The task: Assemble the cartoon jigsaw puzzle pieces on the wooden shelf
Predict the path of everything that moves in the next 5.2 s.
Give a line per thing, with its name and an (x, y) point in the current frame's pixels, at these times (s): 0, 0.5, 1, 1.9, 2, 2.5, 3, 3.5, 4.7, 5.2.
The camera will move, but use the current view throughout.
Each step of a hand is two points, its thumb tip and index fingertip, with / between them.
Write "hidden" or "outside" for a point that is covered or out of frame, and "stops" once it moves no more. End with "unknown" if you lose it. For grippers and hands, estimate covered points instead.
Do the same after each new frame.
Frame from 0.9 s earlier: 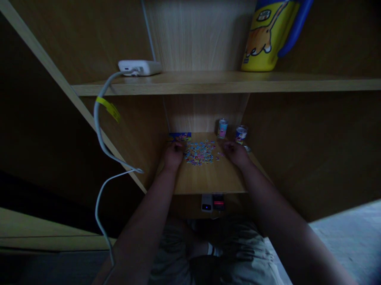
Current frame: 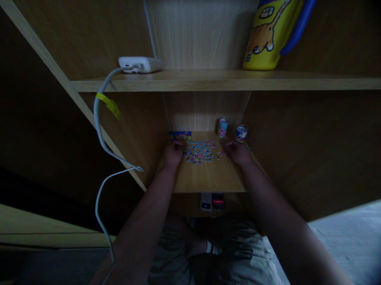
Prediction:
left hand: (180, 147)/(182, 146) (180, 145)/(182, 144) (184, 145)/(185, 146) (179, 146)/(180, 144) (179, 146)/(180, 144) (181, 147)/(182, 145) (180, 147)/(183, 145) (179, 148)/(183, 145) (183, 153)/(189, 151) (184, 151)/(189, 149)

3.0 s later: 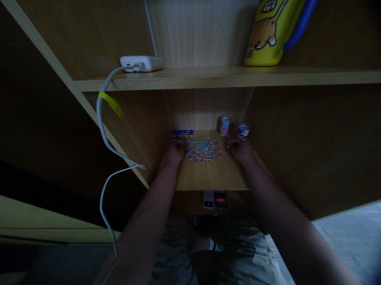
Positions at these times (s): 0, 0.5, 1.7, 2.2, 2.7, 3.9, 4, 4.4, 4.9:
pink and white jigsaw piece: hidden hidden hidden hidden hidden hidden hidden (200, 150) (186, 139)
left hand: (182, 145)/(184, 143) (181, 146)/(184, 143) (185, 152)/(191, 150) (186, 149)/(191, 147) (186, 148)/(190, 147) (201, 155)/(201, 155) (202, 155)/(201, 156) (201, 152)/(199, 154) (185, 139)/(185, 137)
right hand: (230, 145)/(228, 145) (230, 145)/(228, 145) (230, 146)/(227, 145) (229, 146)/(226, 146) (222, 151)/(224, 152) (225, 145)/(225, 146) stops

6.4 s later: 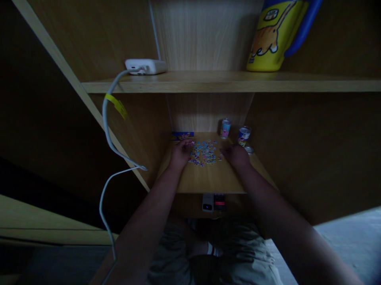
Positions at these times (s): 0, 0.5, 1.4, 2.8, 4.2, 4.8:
pink and white jigsaw piece: (193, 143) (194, 144) (204, 152) (207, 156) hidden hidden
left hand: (192, 144)/(193, 143) (193, 146)/(194, 145) (202, 154)/(207, 156) (204, 158)/(210, 161) (205, 160)/(210, 165) (212, 165)/(209, 165)
right hand: (222, 150)/(227, 153) (221, 151)/(224, 152) (222, 152)/(223, 153) (218, 151)/(218, 152) (214, 154)/(213, 157) (216, 152)/(213, 153)

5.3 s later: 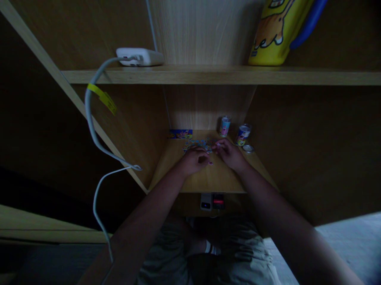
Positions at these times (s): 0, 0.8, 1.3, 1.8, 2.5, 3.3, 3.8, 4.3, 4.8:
pink and white jigsaw piece: hidden (208, 160) (209, 160) (205, 152) (206, 156) (210, 156) stops
left hand: (209, 161)/(210, 162) (210, 166)/(212, 166) (210, 166)/(212, 166) (207, 153)/(208, 156) (211, 156)/(208, 165) (210, 158)/(209, 157) stops
right hand: (216, 147)/(215, 146) (209, 158)/(210, 159) (208, 159)/(211, 159) (210, 156)/(211, 158) (208, 157)/(208, 160) (210, 153)/(211, 157) (212, 155)/(211, 157) stops

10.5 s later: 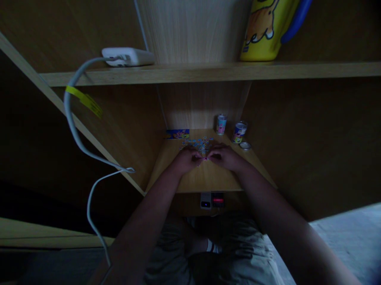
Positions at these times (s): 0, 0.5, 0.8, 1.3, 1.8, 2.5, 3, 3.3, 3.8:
left hand: (202, 159)/(201, 161) (202, 160)/(201, 162) (202, 159)/(201, 162) (204, 160)/(205, 161) (201, 160)/(206, 162) (202, 160)/(209, 163) (207, 162)/(210, 163) (206, 160)/(209, 161) (186, 154)/(193, 152)
right hand: (209, 157)/(207, 160) (209, 158)/(207, 160) (210, 158)/(207, 160) (209, 158)/(207, 160) (209, 158)/(207, 160) (210, 156)/(208, 157) (227, 147)/(225, 144) (228, 149)/(230, 146) (235, 147)/(236, 149)

